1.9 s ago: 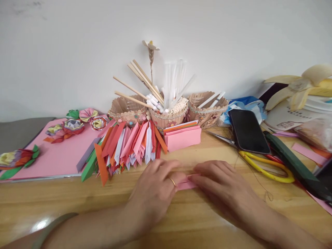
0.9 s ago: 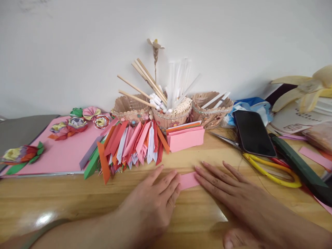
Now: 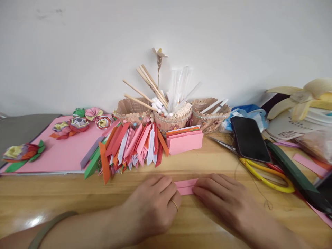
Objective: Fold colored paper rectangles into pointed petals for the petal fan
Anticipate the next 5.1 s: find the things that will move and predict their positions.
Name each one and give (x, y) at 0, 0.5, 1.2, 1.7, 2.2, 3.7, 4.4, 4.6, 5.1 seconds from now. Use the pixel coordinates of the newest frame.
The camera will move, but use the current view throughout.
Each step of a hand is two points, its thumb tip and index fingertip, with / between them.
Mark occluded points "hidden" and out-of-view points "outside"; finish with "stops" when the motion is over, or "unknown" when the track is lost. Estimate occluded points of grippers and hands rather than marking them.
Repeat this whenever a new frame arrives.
folded pink paper petal: (186, 187) (186, 189) (189, 188) (184, 188) (189, 188) (185, 185) (185, 185) (154, 160) (105, 130)
left hand: (178, 196)/(175, 199) (177, 186)/(175, 194) (182, 190)/(186, 187) (173, 182)/(181, 184) (183, 191)/(181, 189) (164, 195)/(168, 188) (158, 185)/(161, 188) (137, 173)/(139, 173) (104, 133)/(105, 125)
right hand: (203, 199)/(192, 196) (198, 190)/(195, 197) (196, 182)/(195, 190) (194, 182)/(195, 189) (193, 182)/(197, 186) (194, 177)/(192, 166) (204, 177)/(200, 178) (206, 169)/(200, 168) (194, 156)/(187, 149)

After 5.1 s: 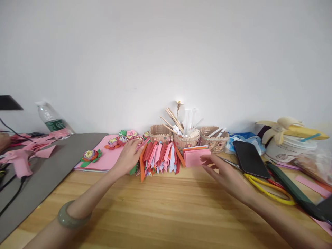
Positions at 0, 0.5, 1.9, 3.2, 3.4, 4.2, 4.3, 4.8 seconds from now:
pink paper rectangle: (197, 159) (197, 159) (198, 154) (209, 210) (207, 214) stops
stack of colored paper rectangles: (197, 150) (197, 150) (196, 149) (198, 163) stops
left hand: (142, 146)/(143, 141) (139, 152)/(140, 148) (193, 155)/(195, 146) (198, 206)/(203, 214) (192, 208)/(196, 212) (194, 198)/(193, 210) stops
right hand: (203, 165)/(199, 161) (190, 171)/(184, 165) (204, 150)/(203, 144) (224, 206)/(224, 213) (220, 205)/(226, 211) (217, 200)/(227, 211) stops

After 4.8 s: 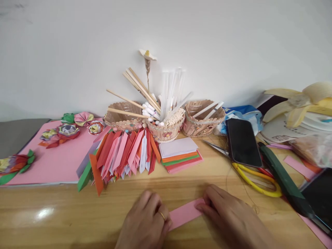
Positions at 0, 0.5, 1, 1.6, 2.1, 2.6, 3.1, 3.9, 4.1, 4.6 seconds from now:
pink paper rectangle: (185, 214) (187, 211) (182, 216) (179, 217) (185, 219) (185, 203) (170, 194) (168, 214) (174, 216) (177, 215)
left hand: (169, 210)/(167, 217) (181, 233)/(188, 221) outside/(170, 230) outside/(166, 230) (154, 239)/(167, 231) (159, 230)/(177, 210) (157, 203)/(171, 203) (161, 229)/(170, 226) (163, 231)/(167, 225) (165, 238)/(165, 233)
right hand: (197, 198)/(208, 208) outside/(186, 221) (209, 242)/(198, 213) (193, 246)/(181, 219) (206, 221)/(205, 194) (195, 227)/(188, 215) (176, 212)/(169, 189) (182, 224)/(161, 218) (185, 224)/(176, 226) (187, 247)/(179, 231)

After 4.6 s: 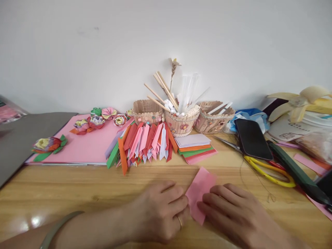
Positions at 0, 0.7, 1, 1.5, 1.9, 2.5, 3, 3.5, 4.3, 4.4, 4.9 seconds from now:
pink paper rectangle: (200, 194) (203, 189) (203, 186) (199, 182) (199, 181) (200, 181) (198, 188) (200, 212) stops
left hand: (190, 213)/(187, 211) (188, 209)/(186, 207) (187, 208)/(195, 201) (187, 203)/(189, 200) (191, 199)/(191, 199) (188, 206)/(191, 199) (187, 203)/(189, 197) (185, 198)/(187, 198) (188, 201)/(192, 196) (189, 199)/(193, 195) (189, 198)/(191, 197)
right hand: (215, 212)/(202, 210) (204, 204)/(200, 206) (201, 199)/(196, 205) (205, 192)/(203, 202) (205, 193)/(203, 201) (206, 195)/(200, 202) (206, 208)/(193, 206) (198, 202)/(212, 220) (205, 193)/(196, 191) (207, 196)/(196, 191) (212, 201)/(195, 195)

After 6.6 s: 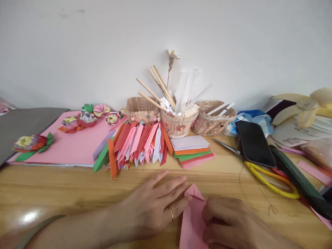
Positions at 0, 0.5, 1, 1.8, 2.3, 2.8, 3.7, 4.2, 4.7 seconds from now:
pink paper rectangle: (193, 220) (194, 197) (192, 196) (193, 194) (192, 197) (189, 222) (197, 225) (196, 226) (195, 227)
left hand: (178, 209)/(189, 197) (181, 221)/(185, 216) (184, 221)/(180, 224) (186, 218)/(183, 218) (179, 211)/(175, 214) (179, 215)/(183, 210) (179, 208)/(186, 203) stops
right hand: (206, 237)/outside (200, 215)/(199, 224) (196, 206)/(198, 218) (200, 214)/(193, 217) (217, 225)/(196, 222) (205, 225)/(193, 225) (196, 192)/(194, 196) (202, 202)/(194, 203) (203, 217)/(191, 210)

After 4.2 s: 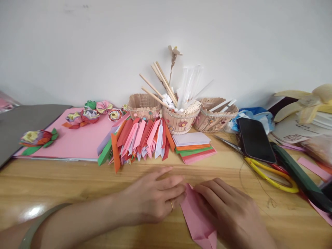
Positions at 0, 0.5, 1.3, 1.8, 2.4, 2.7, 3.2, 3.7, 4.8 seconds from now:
pink paper rectangle: (197, 217) (196, 218) (196, 215) (195, 204) (187, 182) (187, 183) (186, 182) (185, 185) (183, 185)
left hand: (180, 199)/(187, 195) (181, 199)/(189, 194) (181, 199)/(191, 193) (176, 195)/(181, 188) (179, 192)/(177, 191) (179, 190)/(177, 196) (175, 188)/(174, 195) (178, 190)/(175, 199) (171, 184)/(169, 192)
right hand: (203, 194)/(195, 196) (204, 208)/(192, 202) (209, 203)/(196, 204) (227, 199)/(215, 206) (206, 191)/(197, 185) (207, 194)/(197, 190) (213, 193)/(197, 191) (201, 193)/(198, 198) (197, 185)/(197, 193)

